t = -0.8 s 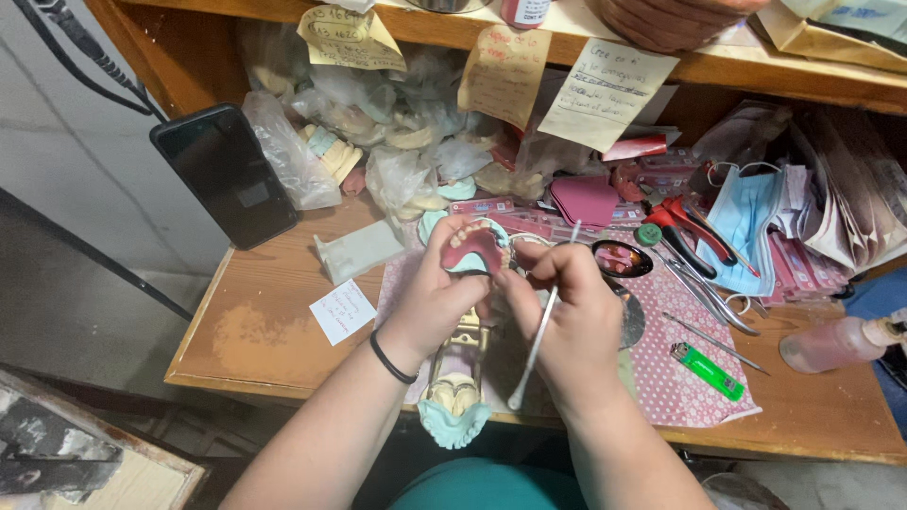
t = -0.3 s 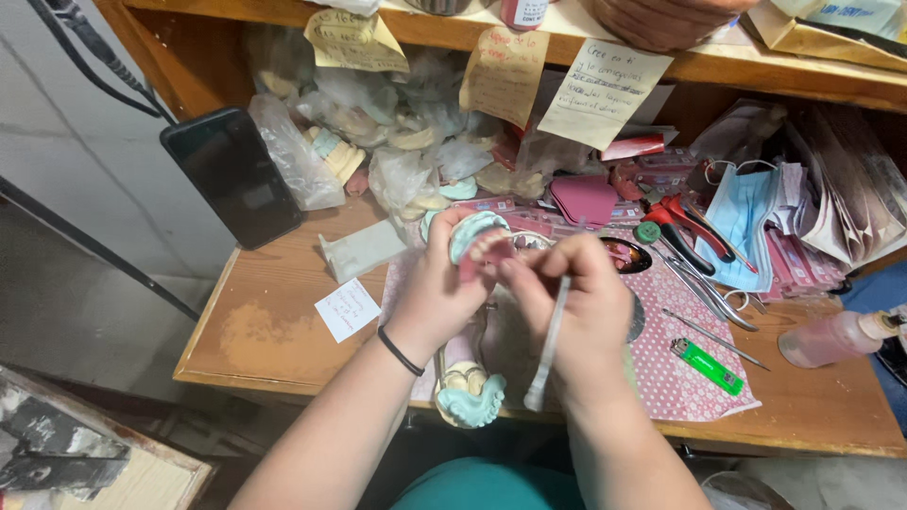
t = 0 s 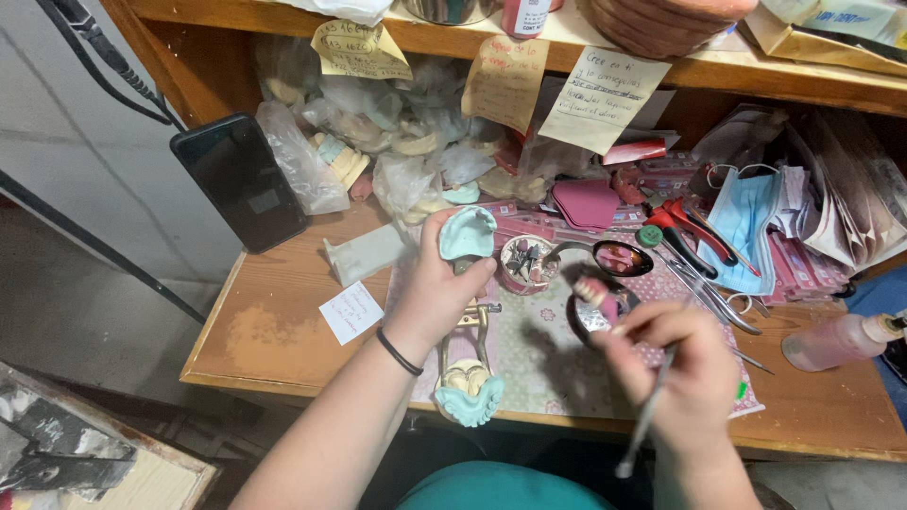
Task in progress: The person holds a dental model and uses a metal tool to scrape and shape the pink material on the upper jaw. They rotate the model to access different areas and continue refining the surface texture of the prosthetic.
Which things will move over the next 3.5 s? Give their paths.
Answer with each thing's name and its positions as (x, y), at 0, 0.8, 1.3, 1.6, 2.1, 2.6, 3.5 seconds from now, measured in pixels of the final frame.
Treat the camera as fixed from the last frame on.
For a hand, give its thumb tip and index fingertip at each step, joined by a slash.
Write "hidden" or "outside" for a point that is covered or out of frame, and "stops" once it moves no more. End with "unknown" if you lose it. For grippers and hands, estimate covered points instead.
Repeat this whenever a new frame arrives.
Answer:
dental model on brass articulator: (466, 329) (477, 380) (461, 398) (457, 398) (454, 400) (458, 400) (451, 394)
pink wax denture: (597, 299) (533, 327) stops
metal wax carving tool: (653, 392) (665, 398) (617, 357) (614, 352) (611, 342) (610, 339) (662, 378)
left hand: (491, 262)/(465, 215) (497, 305)/(513, 296) (502, 326)/(514, 324) (504, 327)/(512, 327) (503, 327)/(509, 331) (501, 328)/(506, 328) (491, 316)/(493, 334)
right hand: (601, 338)/(649, 345) (600, 352)/(592, 332) (555, 341)/(574, 340) (554, 338)/(573, 339) (554, 335)/(571, 337) (545, 333)/(564, 335) (600, 349)/(622, 352)

